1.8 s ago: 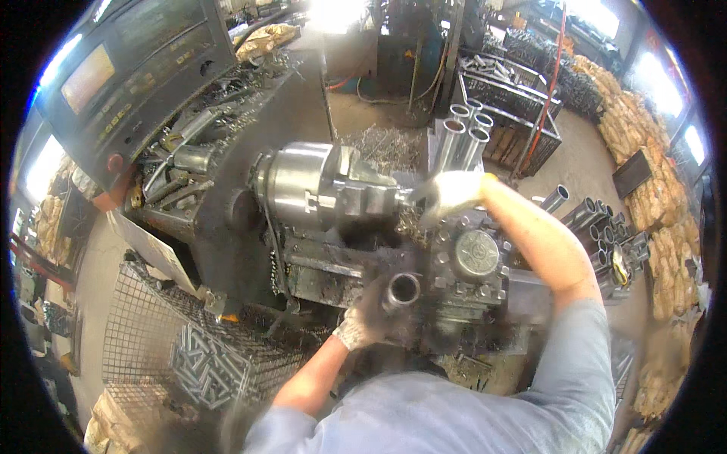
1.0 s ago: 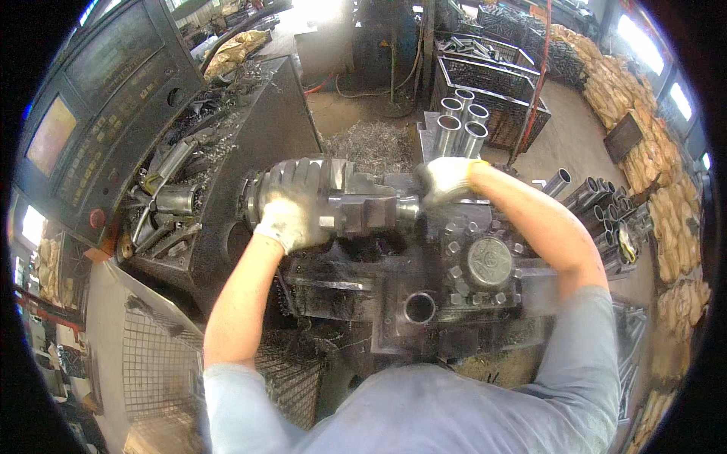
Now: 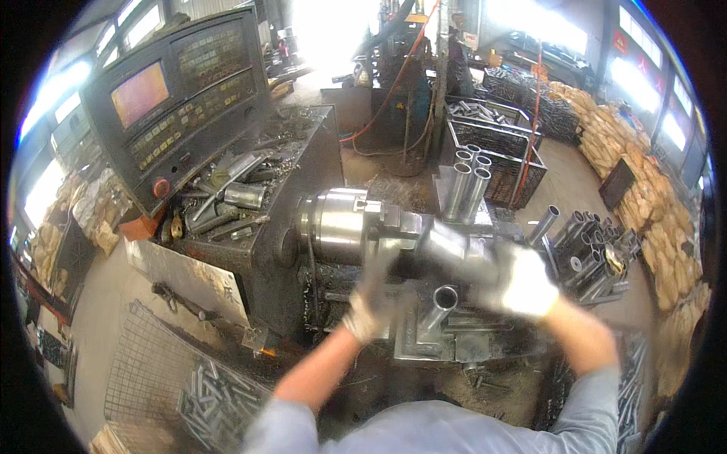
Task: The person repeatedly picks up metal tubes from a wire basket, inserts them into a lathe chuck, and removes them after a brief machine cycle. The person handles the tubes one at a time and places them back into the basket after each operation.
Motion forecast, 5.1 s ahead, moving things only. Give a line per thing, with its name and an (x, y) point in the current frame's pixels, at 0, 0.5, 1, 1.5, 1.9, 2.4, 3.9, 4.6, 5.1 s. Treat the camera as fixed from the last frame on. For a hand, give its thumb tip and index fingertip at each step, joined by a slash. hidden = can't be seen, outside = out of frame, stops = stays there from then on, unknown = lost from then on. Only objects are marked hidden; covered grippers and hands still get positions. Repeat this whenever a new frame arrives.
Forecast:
short steel tube: (460, 252) (420, 334) (493, 334) (492, 335) (492, 335) (492, 335) (492, 335) (488, 339) outside
short steel tube: (437, 311) (437, 311) (439, 304) (373, 318) (397, 310) (457, 214) (426, 233) stops
hinged steel clamping sleeve: (441, 245) (412, 341) (425, 320) (389, 336) (395, 309) (446, 215) (406, 231) (406, 231) hidden
left hand: (417, 292)/(397, 245) (399, 331)/(406, 331) (437, 324)/(421, 295) (342, 296)/(374, 297) (357, 305)/(386, 298) (401, 304)/(397, 294) (211, 190)/(194, 165) (383, 421)/(374, 417) outside
right hand: (476, 292)/(487, 258) (420, 377)/(421, 369) (473, 351)/(477, 342) (411, 349)/(418, 333) (398, 336)/(407, 329) (476, 218)/(468, 204) (553, 309)/(556, 299) (501, 352)/(506, 322) outside/(371, 453)

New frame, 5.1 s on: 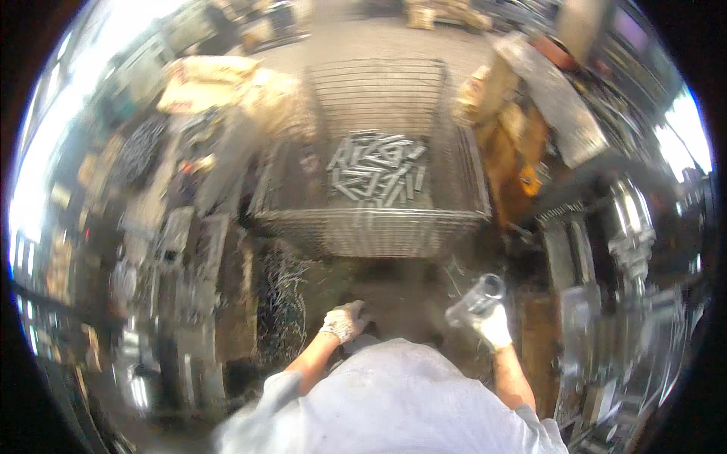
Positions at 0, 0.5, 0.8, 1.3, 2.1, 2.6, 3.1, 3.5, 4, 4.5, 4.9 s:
short steel tube: (475, 301) (224, 299) (187, 290) (172, 288) (172, 288) (172, 288) (172, 288) (172, 288) (172, 288) (172, 298) (189, 381)
short steel tube: hidden (133, 324) (133, 324) (133, 324) (133, 324) (141, 324) (109, 290) (182, 351) (255, 268) hidden hidden
hinged steel clamping sleeve: hidden hidden (132, 337) (132, 337) (132, 337) (141, 339) (110, 306) (164, 356) (189, 342) (183, 346) (186, 383)
round steel lathe chuck: (142, 384) (142, 384) (142, 384) (142, 384) (136, 383) (133, 384) (130, 381) stops
left hand: (369, 318)/(362, 307) (272, 391)/(272, 393) outside outside (140, 381)/(114, 376) (126, 374)/(108, 369) (123, 364)/(108, 371) (182, 340)/(184, 337) (192, 359)/(193, 346) (185, 360)/(200, 343) (175, 387)/(181, 371)
right hand: (459, 315)/(466, 306) (244, 315)/(244, 300) (206, 302)/(200, 288) (117, 262)/(116, 263) (118, 295)/(118, 290) (150, 315)/(152, 313) (119, 270)/(112, 266) (179, 346)/(188, 348) (289, 260)/(289, 250) (182, 308)/(174, 304) (196, 337)/(193, 327)

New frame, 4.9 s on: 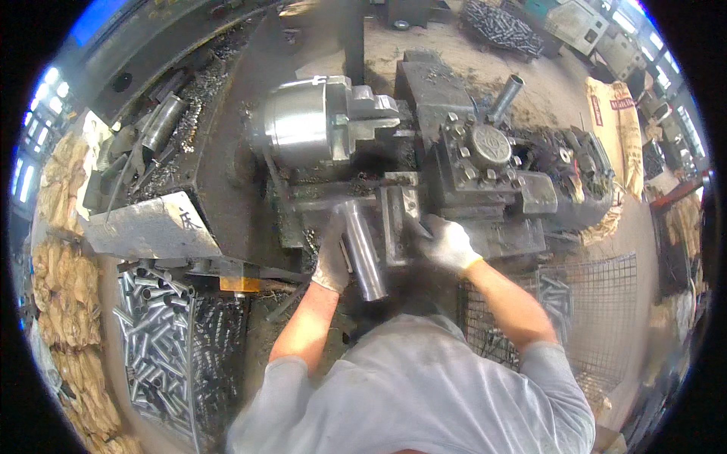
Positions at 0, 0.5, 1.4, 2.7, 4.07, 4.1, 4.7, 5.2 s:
short steel tube: (362, 252) (412, 101) (384, 115) (405, 122) hidden hidden hidden hidden
hinged steel clamping sleeve: (356, 244) (384, 100) (362, 122) hidden hidden hidden hidden hidden
left hand: (336, 213)/(362, 220) (339, 194)/(327, 165) (233, 302)/(243, 303) (364, 343)/(353, 341) outside/(536, 453) outside/(535, 452) outside outside
right hand: (415, 239)/(423, 227) (433, 131)/(418, 84) (407, 130)/(395, 112) (404, 309)/(396, 302) outside outside outside outside

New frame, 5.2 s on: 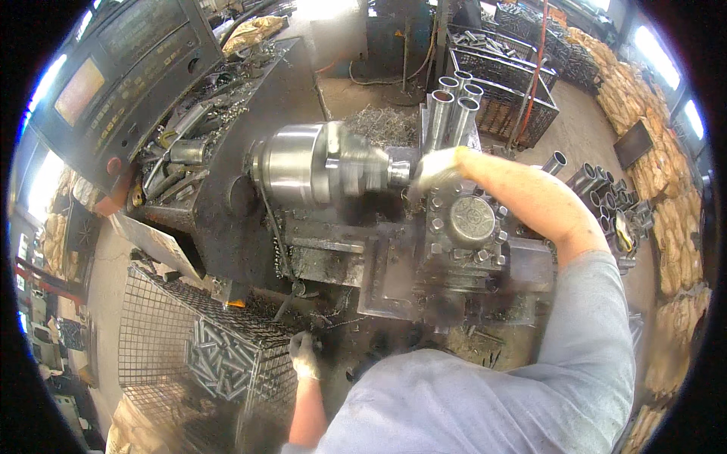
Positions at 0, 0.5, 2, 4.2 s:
short steel tube: (394, 173) (394, 173) (394, 173) (395, 227)
hinged steel clamping sleeve: hidden hidden (374, 174) (373, 215)
left hand: (307, 335)/(307, 333) (387, 284)/(388, 270) (320, 285)/(321, 275) (332, 235)/(354, 193)
right hand: (434, 206)/(411, 200) (453, 161)/(452, 158) (453, 142)/(456, 137) (425, 254)/(432, 215)

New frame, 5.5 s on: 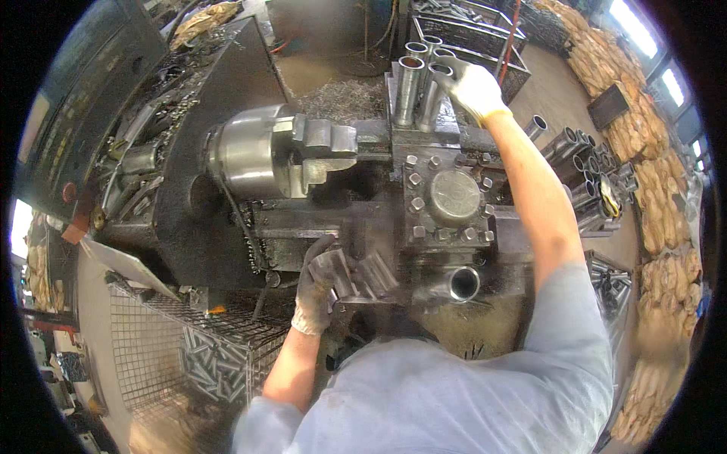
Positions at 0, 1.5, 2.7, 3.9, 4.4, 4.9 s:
short steel tube: (449, 286) (449, 286) (449, 286) (449, 286) (453, 286) outside
short steel tube: (433, 96) (367, 206) (364, 147) (369, 144) (369, 144) hidden
hinged steel clamping sleeve: (353, 276) hidden (330, 149) (327, 155) hidden hidden
left hand: (314, 269)/(327, 237) (370, 235)/(365, 215) (208, 317)/(214, 315) (109, 173)/(82, 158) (348, 387)/(339, 385) outside
right hand: (441, 84)/(446, 67) (398, 244)/(384, 159) (374, 165)/(360, 133) (526, 282)/(529, 262) (447, 291)/(447, 275) outside

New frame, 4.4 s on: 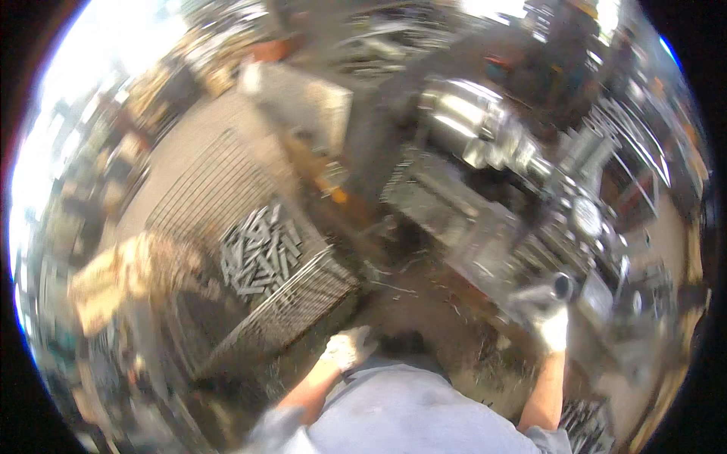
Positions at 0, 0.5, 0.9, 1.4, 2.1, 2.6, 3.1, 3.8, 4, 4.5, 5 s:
short steel tube: (543, 295) (254, 388) outside outside outside outside outside outside outside outside outside
left hand: (377, 342)/(369, 336) (292, 412)/(284, 405) outside outside outside outside outside outside outside outside outside
right hand: (526, 308)/(533, 296) (278, 382)/(280, 371) outside/(202, 446) (151, 429)/(153, 432) outside outside outside outside outside (192, 416)/(179, 402) outside

